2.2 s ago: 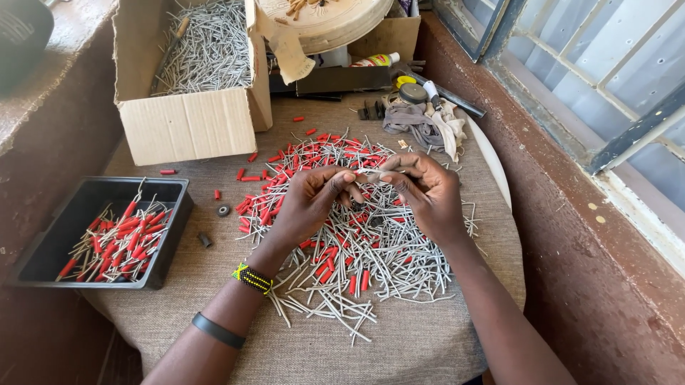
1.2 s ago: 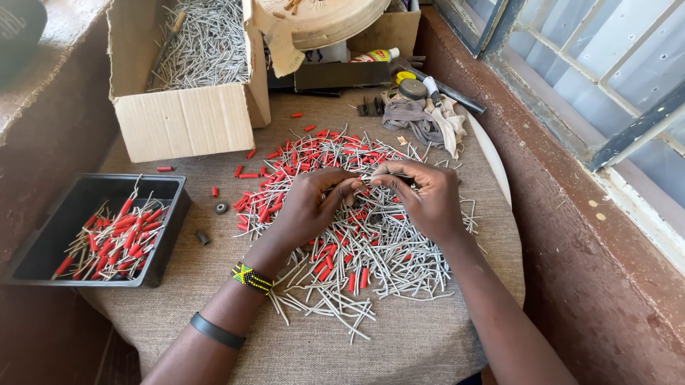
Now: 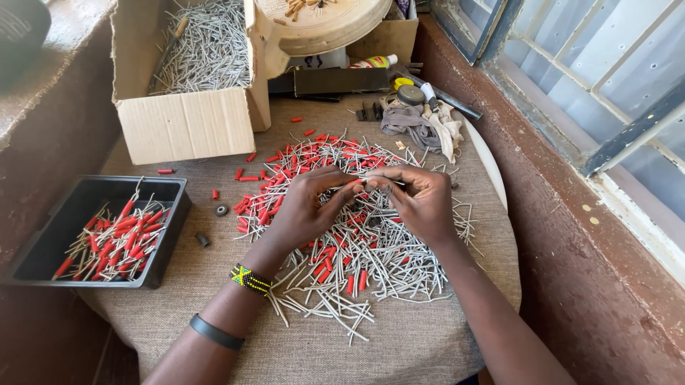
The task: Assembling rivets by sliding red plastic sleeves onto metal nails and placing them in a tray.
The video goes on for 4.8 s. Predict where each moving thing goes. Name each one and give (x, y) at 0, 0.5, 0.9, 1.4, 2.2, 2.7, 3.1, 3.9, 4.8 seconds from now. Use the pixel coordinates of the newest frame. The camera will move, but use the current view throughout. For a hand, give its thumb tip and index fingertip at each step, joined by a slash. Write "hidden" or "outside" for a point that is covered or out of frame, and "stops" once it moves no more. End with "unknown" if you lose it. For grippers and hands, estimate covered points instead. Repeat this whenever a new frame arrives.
red plastic sleeve: (358, 187) (349, 173) (350, 175) (350, 187) (351, 186) (349, 179) hidden hidden hidden
left hand: (358, 184)/(368, 182) (348, 179)/(358, 163) (351, 181)/(358, 166) (351, 189)/(359, 189) (351, 191)/(351, 188) (348, 184)/(355, 182) (341, 180)/(345, 177) (112, 169)/(136, 159) (308, 179)/(317, 178)
right hand: (373, 182)/(370, 177) (385, 170)/(378, 161) (383, 167)/(376, 164) (378, 182)/(378, 181) (382, 189)/(380, 181) (382, 178)/(377, 175) (373, 187)/(371, 171) (377, 176)/(371, 173) (385, 172)/(374, 169)

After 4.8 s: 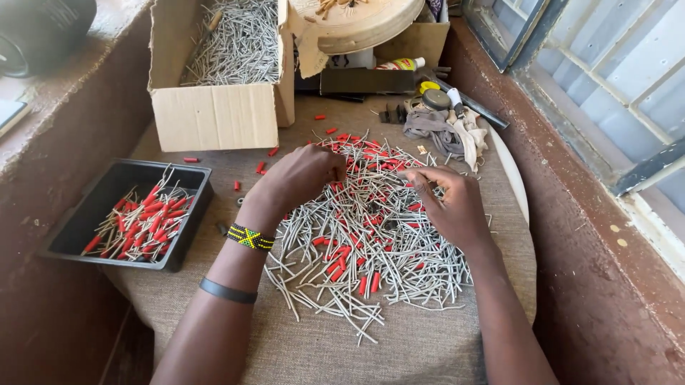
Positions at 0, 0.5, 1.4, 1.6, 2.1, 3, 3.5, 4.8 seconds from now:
red plastic sleeve: hidden hidden hidden (356, 162) (358, 164) (365, 170) stops
grey metal nail: hidden hidden (418, 188) (418, 186) (387, 168) (383, 175) (384, 176) (389, 170)
left hand: (326, 180)/(335, 179) (329, 179)/(338, 171) (347, 167)/(347, 155) (366, 171)/(358, 165) (361, 170)/(363, 157) (373, 179)/(375, 170) (374, 174)/(381, 179) (368, 171)/(372, 162)
right hand: (404, 178)/(393, 174) (415, 255)/(401, 228) (426, 193)/(418, 188) (419, 195)/(410, 189) (396, 175)/(392, 166) (391, 178)/(390, 172) (388, 173)/(390, 163) (409, 169)/(406, 167)

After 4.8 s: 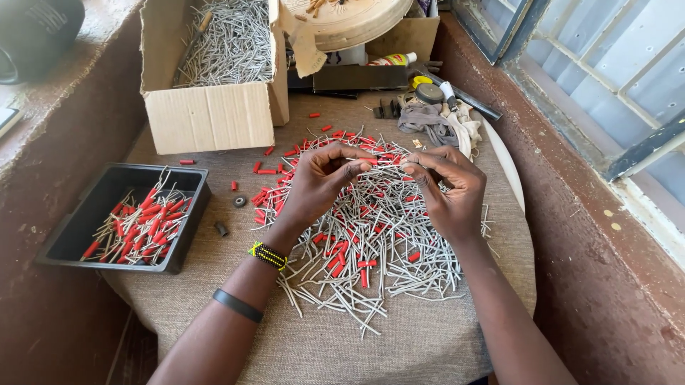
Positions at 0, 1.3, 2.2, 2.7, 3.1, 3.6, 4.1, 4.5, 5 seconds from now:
red plastic sleeve: (369, 161) (371, 170) (378, 174) (370, 177) (365, 178) (373, 175) (371, 164) (375, 168) (377, 172)
grey metal nail: (390, 163) (388, 171) (389, 176) (384, 180) (381, 176) (388, 171) (388, 164) (391, 170) (391, 172)
left hand: (369, 164)/(372, 155) (377, 171)/(379, 162) (377, 171)/(384, 165) (373, 177)/(380, 169) (371, 180)/(375, 173) (374, 178)/(378, 169) (367, 163)/(373, 158) (370, 166)/(379, 163) (374, 170)/(380, 168)
right hand: (409, 161)/(406, 159) (395, 175)/(396, 168) (385, 180)/(390, 170) (387, 182)/(386, 175) (390, 181)/(389, 174) (398, 166)/(397, 162) (399, 167)/(404, 161) (405, 169)/(407, 162) (409, 169)/(408, 162)

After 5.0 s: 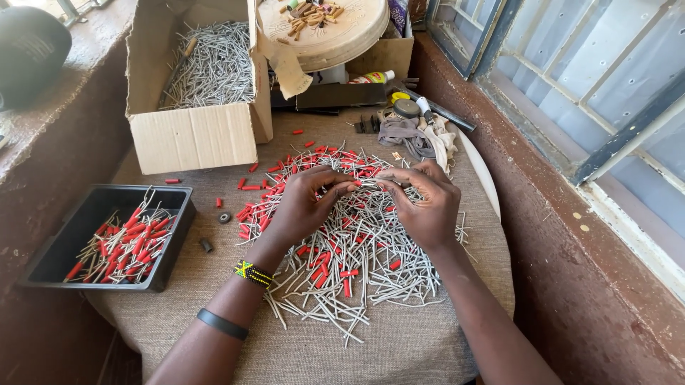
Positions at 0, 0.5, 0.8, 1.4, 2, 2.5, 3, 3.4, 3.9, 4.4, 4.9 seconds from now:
red plastic sleeve: (355, 184) (354, 185) (354, 190) (358, 195) (113, 195) hidden hidden hidden hidden hidden hidden
grey metal nail: (369, 184) (366, 186) (363, 191) (367, 193) (120, 184) hidden hidden hidden hidden hidden hidden
grey metal nail: hidden hidden hidden hidden hidden hidden (376, 197) (377, 183) (400, 170) (397, 164) (393, 163)
left hand: (353, 182)/(359, 180) (353, 185)/(358, 181) (351, 190)/(358, 192) (356, 196)/(367, 198) (104, 207)/(108, 200) (348, 203)/(357, 204) (357, 192)/(354, 192) (360, 190)/(362, 191) (361, 204)/(360, 198) (362, 207)/(361, 203) (364, 212)/(372, 210)
right hand: (387, 180)/(385, 174) (382, 185)/(380, 181) (374, 191)/(368, 188) (370, 194)/(370, 191) (388, 174)/(384, 164) (397, 170)/(389, 168) (377, 209)/(376, 200) (379, 186)/(376, 186) (405, 169)/(398, 166) (396, 171)/(394, 159) (393, 172)/(390, 162)

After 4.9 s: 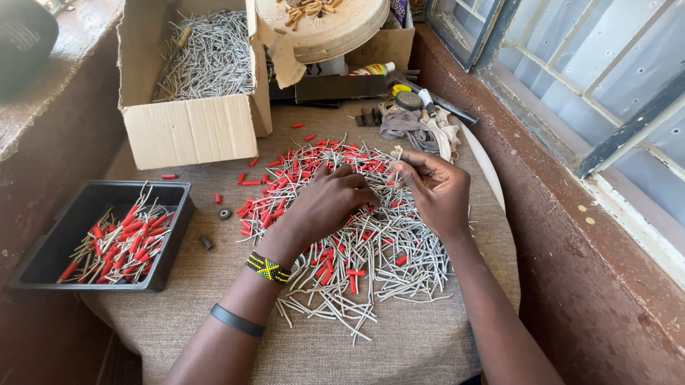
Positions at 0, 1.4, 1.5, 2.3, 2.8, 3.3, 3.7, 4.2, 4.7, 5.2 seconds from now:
red plastic sleeve: hidden (369, 167) (371, 170) (368, 166) (310, 180) hidden hidden hidden hidden hidden
grey metal nail: (399, 155) (384, 169) (380, 172) (377, 173) hidden hidden hidden hidden hidden hidden
left hand: (368, 206)/(376, 204) (364, 168)/(368, 162) (367, 167)/(373, 164) (362, 167)/(365, 160) (304, 184)/(311, 174) (57, 187)/(81, 184) (348, 185)/(358, 185) (347, 199)/(349, 198) (363, 189)/(372, 187) (349, 176)/(347, 178)
right hand: (399, 164)/(395, 154) (391, 173)/(385, 166) (387, 174)/(380, 168) (380, 183)/(378, 162) (377, 193)/(385, 144) (372, 192)/(366, 180) (366, 206)/(363, 199) (365, 231)/(361, 223) (387, 187)/(379, 181) (389, 178)/(381, 169)

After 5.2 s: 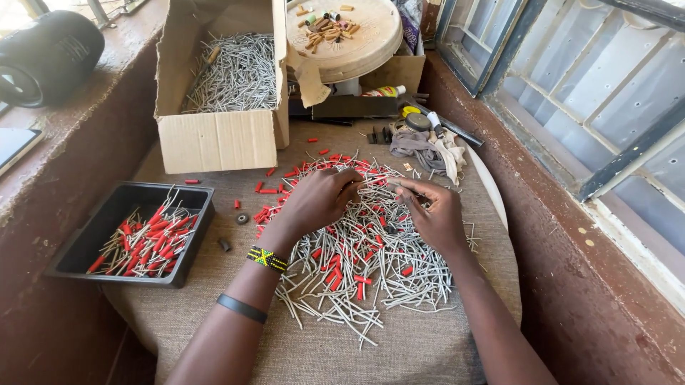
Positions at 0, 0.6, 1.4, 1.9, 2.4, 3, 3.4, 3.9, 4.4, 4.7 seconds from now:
red plastic sleeve: hidden (382, 235) (372, 183) (377, 180) (376, 180) (382, 189) (356, 170) (363, 173) (367, 175) (372, 181)
grey metal nail: (386, 185) (402, 183) (391, 187) (393, 185) (391, 183) (392, 192) (368, 173) (375, 175) (380, 178) (386, 185)
left hand: (361, 189)/(359, 190) (385, 235)/(388, 231) (364, 182)/(366, 178) (368, 182)/(370, 176) (367, 182)/(368, 176) (374, 190)/(379, 182) (349, 169)/(354, 163) (357, 173)/(362, 167) (361, 178)/(364, 169) (366, 182)/(370, 175)
right hand: (399, 192)/(392, 183) (404, 186)/(402, 179) (403, 190)/(401, 187) (405, 189)/(403, 186) (404, 189)/(404, 185) (394, 193)/(392, 174) (382, 302)/(374, 287) (383, 310)/(360, 289) (391, 247)/(379, 214) (410, 195)/(417, 180)

